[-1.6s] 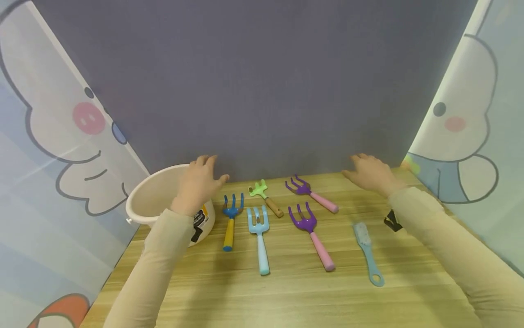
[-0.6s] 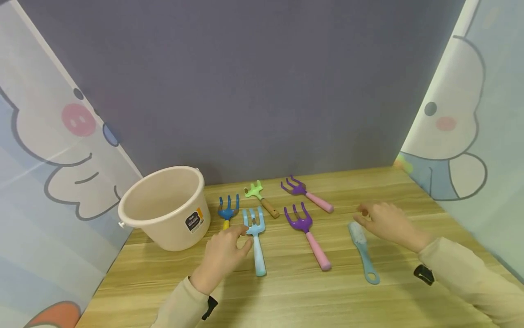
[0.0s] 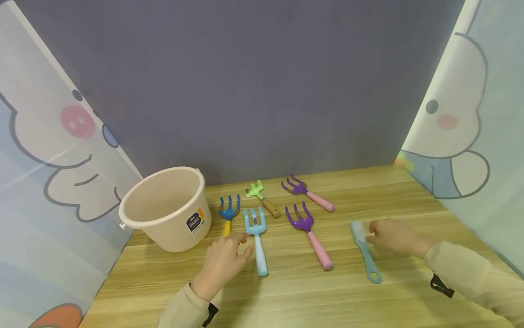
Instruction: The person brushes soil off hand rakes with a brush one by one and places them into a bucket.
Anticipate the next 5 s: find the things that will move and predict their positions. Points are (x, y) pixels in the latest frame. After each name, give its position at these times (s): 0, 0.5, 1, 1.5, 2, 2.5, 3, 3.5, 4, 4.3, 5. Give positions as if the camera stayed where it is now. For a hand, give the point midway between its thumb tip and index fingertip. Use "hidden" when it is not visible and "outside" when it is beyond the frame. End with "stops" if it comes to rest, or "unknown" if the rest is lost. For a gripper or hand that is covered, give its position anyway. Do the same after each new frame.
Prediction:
light blue cleaning brush: (364, 248) (365, 248) (360, 245) (356, 245) (357, 242) (354, 239) (352, 239) stops
left hand: (249, 247) (248, 250) (248, 254) (246, 255) (246, 257) (245, 259) (245, 260) (237, 253) (227, 236) stops
right hand: (374, 242) (372, 260) (367, 257) (366, 259) (366, 258) (357, 256) (358, 255) (356, 249) stops

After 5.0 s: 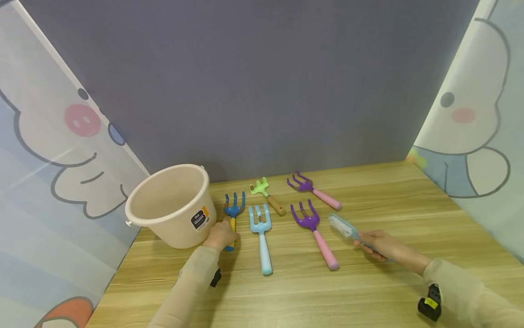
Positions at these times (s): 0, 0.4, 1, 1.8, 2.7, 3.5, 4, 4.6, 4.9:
light blue cleaning brush: (357, 237) (358, 237) (357, 237) (351, 232) (338, 222) (326, 214) (317, 209) (311, 212) (309, 215)
blue hand rake with yellow handle: (233, 220) (232, 219) (233, 218) (231, 209) (253, 224) (269, 227) (275, 227) stops
left hand: (230, 234) (232, 236) (232, 238) (227, 226) (245, 241) (262, 245) (267, 244) stops
right hand: (361, 246) (363, 246) (360, 245) (354, 238) (343, 228) (332, 220) (321, 218) (318, 218) (316, 222)

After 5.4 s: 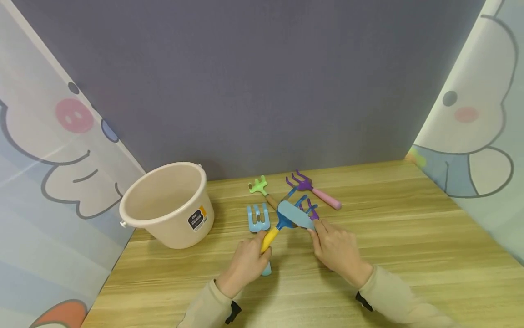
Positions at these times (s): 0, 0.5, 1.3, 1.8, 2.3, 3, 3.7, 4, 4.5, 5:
light blue cleaning brush: (308, 223) (312, 220) (313, 212) (301, 219) (297, 227) (297, 229) (310, 221) (314, 227) (320, 225) (310, 225)
blue hand rake with yellow handle: (276, 230) (275, 230) (278, 232) (277, 230) (274, 229) (271, 227) (270, 229) (267, 228) (265, 228) (271, 228)
right hand: (315, 232) (319, 230) (320, 228) (309, 232) (304, 240) (305, 239) (314, 230) (320, 231) (326, 230) (314, 228)

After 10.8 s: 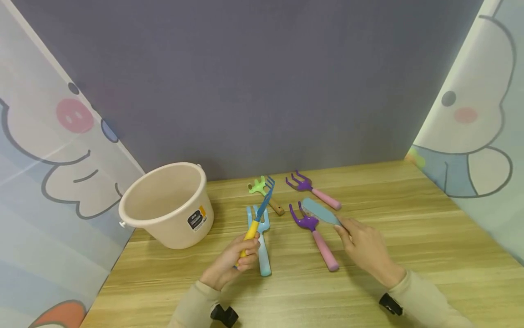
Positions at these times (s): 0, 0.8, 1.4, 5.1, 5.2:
blue hand rake with yellow handle: (256, 222) (244, 225) (244, 217) hidden hidden
left hand: (257, 246) (234, 251) (238, 241) (153, 217) (153, 217)

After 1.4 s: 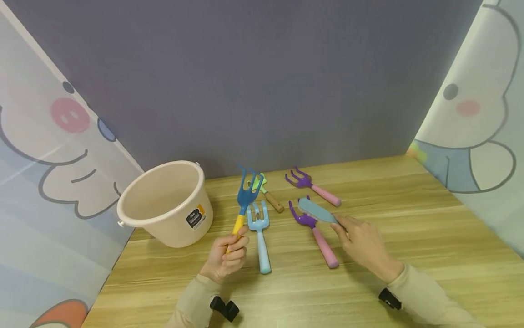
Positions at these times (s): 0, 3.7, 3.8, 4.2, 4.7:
left hand: (236, 240) (152, 217) (151, 217) (154, 222) unknown

